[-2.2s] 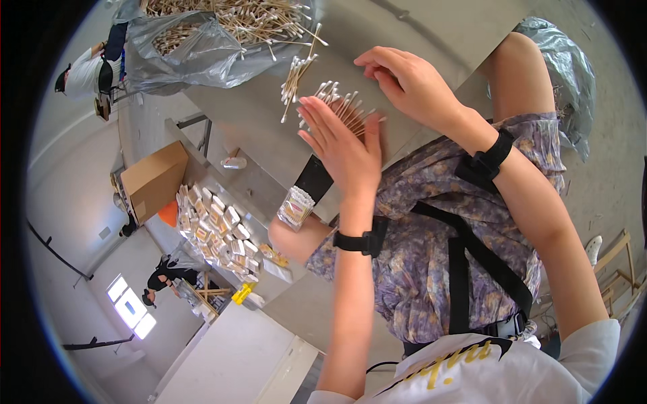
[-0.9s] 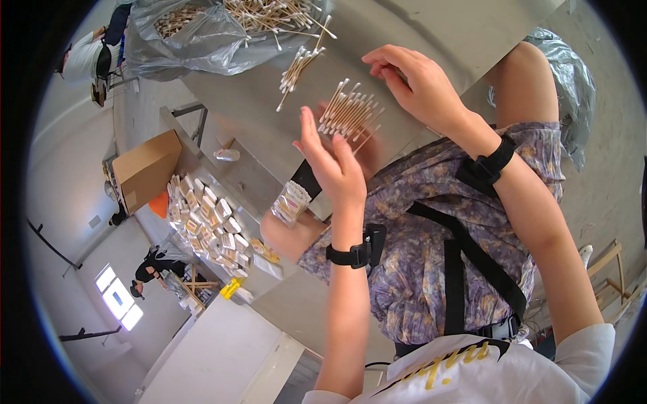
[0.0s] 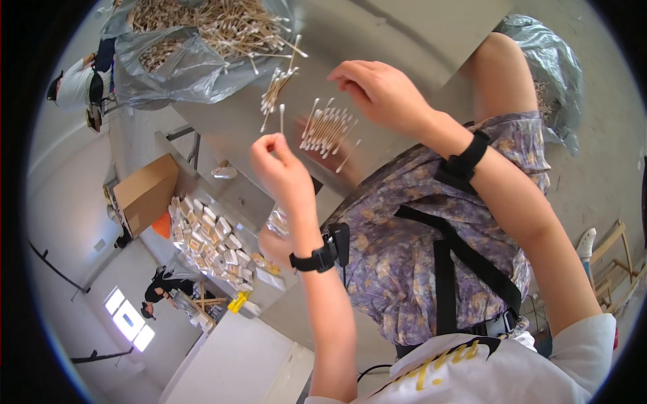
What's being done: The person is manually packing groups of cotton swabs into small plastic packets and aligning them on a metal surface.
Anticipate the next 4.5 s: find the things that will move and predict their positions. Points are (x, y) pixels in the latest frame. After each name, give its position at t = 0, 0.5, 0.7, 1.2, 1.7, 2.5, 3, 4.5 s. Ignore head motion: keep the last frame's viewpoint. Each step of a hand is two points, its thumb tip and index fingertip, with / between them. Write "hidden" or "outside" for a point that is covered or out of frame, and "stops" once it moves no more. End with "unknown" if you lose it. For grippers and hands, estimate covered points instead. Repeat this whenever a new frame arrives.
row of cotton swabs: (327, 130) (327, 130) (327, 130) (327, 130) (332, 140) (320, 142) (333, 136) (331, 130)
single cotton swab: (282, 119) (555, 133) hidden hidden hidden hidden hidden hidden
left hand: (284, 134)/(279, 137) (555, 199)/(538, 140) (484, 190)/(471, 145) (353, 140)/(296, 118) (357, 152)/(295, 131) (284, 167)/(277, 142) (319, 135)/(304, 132) (388, 137)/(316, 117)
right hand: (353, 85)/(335, 76) (338, 92)/(326, 83) (338, 91)/(329, 82) (346, 84)/(333, 76) (352, 82)/(336, 73) (325, 104)/(312, 84) (335, 77)/(320, 62) (335, 79)/(326, 70)

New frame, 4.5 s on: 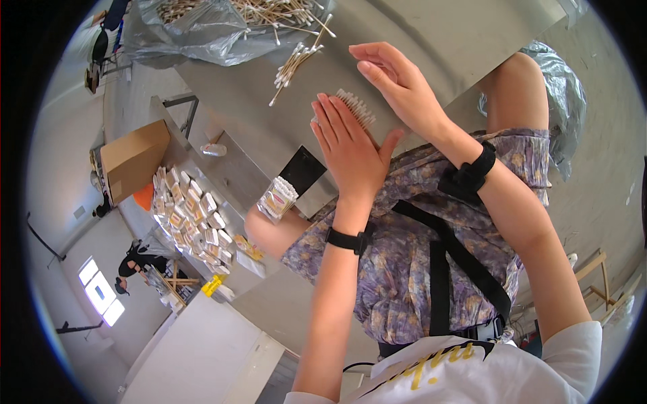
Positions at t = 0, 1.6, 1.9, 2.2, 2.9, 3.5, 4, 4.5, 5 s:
row of cotton swabs: (351, 113) (353, 114) (354, 113) (354, 113) (355, 113) (356, 113) (358, 113) (352, 124) (344, 136)
right hand: (365, 63)/(354, 53) (384, 91)/(374, 99) (385, 94)/(376, 101) (384, 92)/(371, 98) (384, 91)/(368, 95) (380, 90)/(362, 92) (370, 91)/(365, 90) (359, 57)/(358, 45) (338, 97)/(328, 68)

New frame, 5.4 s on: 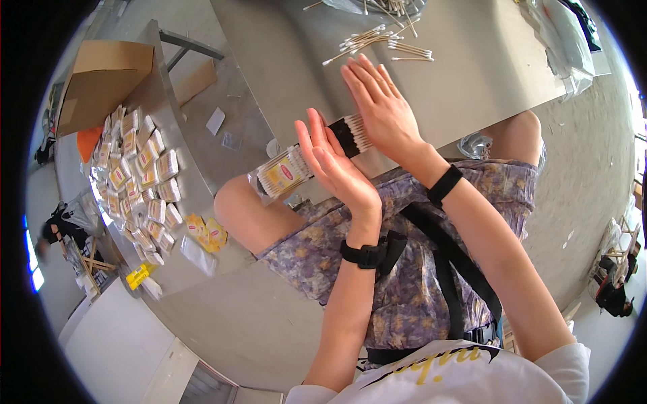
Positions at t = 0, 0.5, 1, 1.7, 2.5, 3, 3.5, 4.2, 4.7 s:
row of cotton swabs: (357, 132) (342, 139) (334, 143) hidden hidden hidden hidden hidden hidden
small plastic swab packet: (282, 173) (282, 173) (296, 165) (275, 152) (290, 167) (273, 179) (340, 195) (387, 152) (393, 149)
left hand: (311, 150)/(296, 122) (300, 147)/(294, 118) (260, 148)/(275, 158) (261, 141)/(272, 151) (296, 181)/(286, 150) (282, 162)/(277, 155) (359, 188)/(346, 178) (390, 148)/(388, 136) (385, 146)/(386, 137)
right hand: (361, 102)/(347, 67) (338, 114)/(320, 84) (327, 117)/(310, 89) (271, 143)/(259, 120) (297, 133)/(282, 114) (426, 159)/(396, 135) (374, 192)/(343, 164) (406, 137)/(379, 126) (402, 141)/(380, 130)

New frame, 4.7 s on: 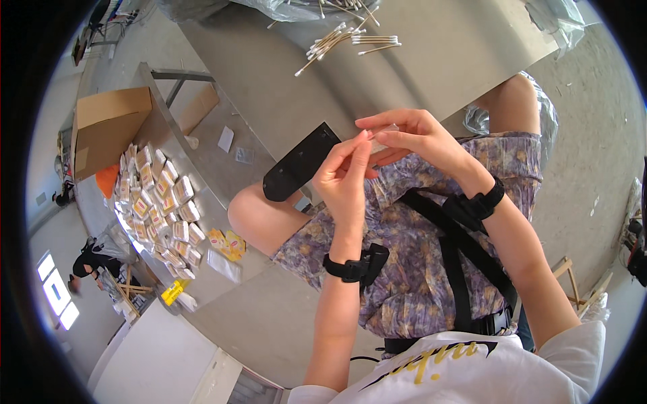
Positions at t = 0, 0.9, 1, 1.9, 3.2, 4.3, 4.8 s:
small plastic swab packet: (376, 141) (365, 149) (370, 143) (360, 131) (356, 219) (119, 214) hidden
left hand: (365, 140)/(365, 132) (364, 153)/(362, 137) (362, 152)/(360, 139) (359, 129)/(357, 124) (352, 229)/(343, 241) (157, 252)/(159, 242) (266, 226)/(243, 214)
right hand: (379, 133)/(359, 125) (377, 147)/(351, 132) (372, 151)/(352, 131) (371, 124)/(370, 120) (394, 194)/(392, 192) (495, 116)/(484, 100) (565, 152)/(563, 145)

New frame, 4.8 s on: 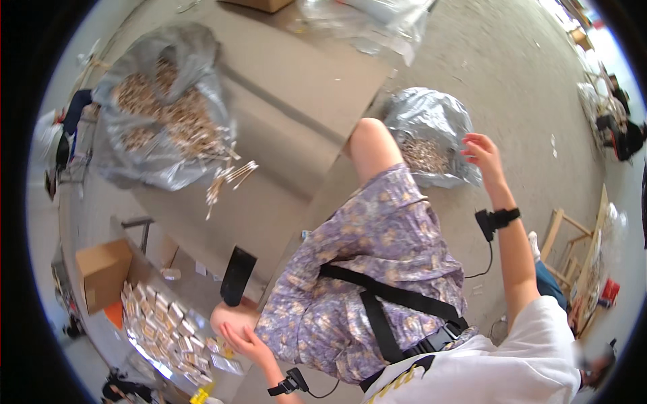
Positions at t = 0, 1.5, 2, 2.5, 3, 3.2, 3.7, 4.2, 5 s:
left hand: (243, 326)/(224, 321) (233, 307)/(227, 305) (238, 302)/(234, 299) (239, 305)/(237, 302) (241, 304)/(240, 304) (240, 304)/(238, 303) outside unknown
right hand: (467, 143)/(464, 137) (433, 165)/(429, 160) outside unknown

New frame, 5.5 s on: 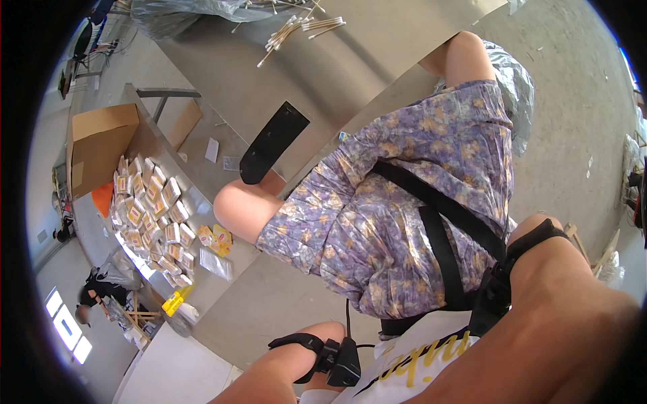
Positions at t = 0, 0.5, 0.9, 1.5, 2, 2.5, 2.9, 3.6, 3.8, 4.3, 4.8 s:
left hand: outside outside outside outside (182, 372)/(266, 390) (194, 243)/(259, 287) (218, 247)/(224, 177) (112, 363)/outside (122, 382)/outside (122, 334)/outside (176, 197)/(240, 239)
right hand: (537, 182)/(340, 202) (406, 116)/(321, 132) (409, 108)/(330, 123) (429, 111)/(358, 115) (435, 107)/(371, 105) (424, 82)/(383, 83) (355, 37)/(351, 23) (348, 43)/(346, 34) (348, 41)/(348, 32) (351, 38)/(348, 29) (349, 44)/(348, 35)

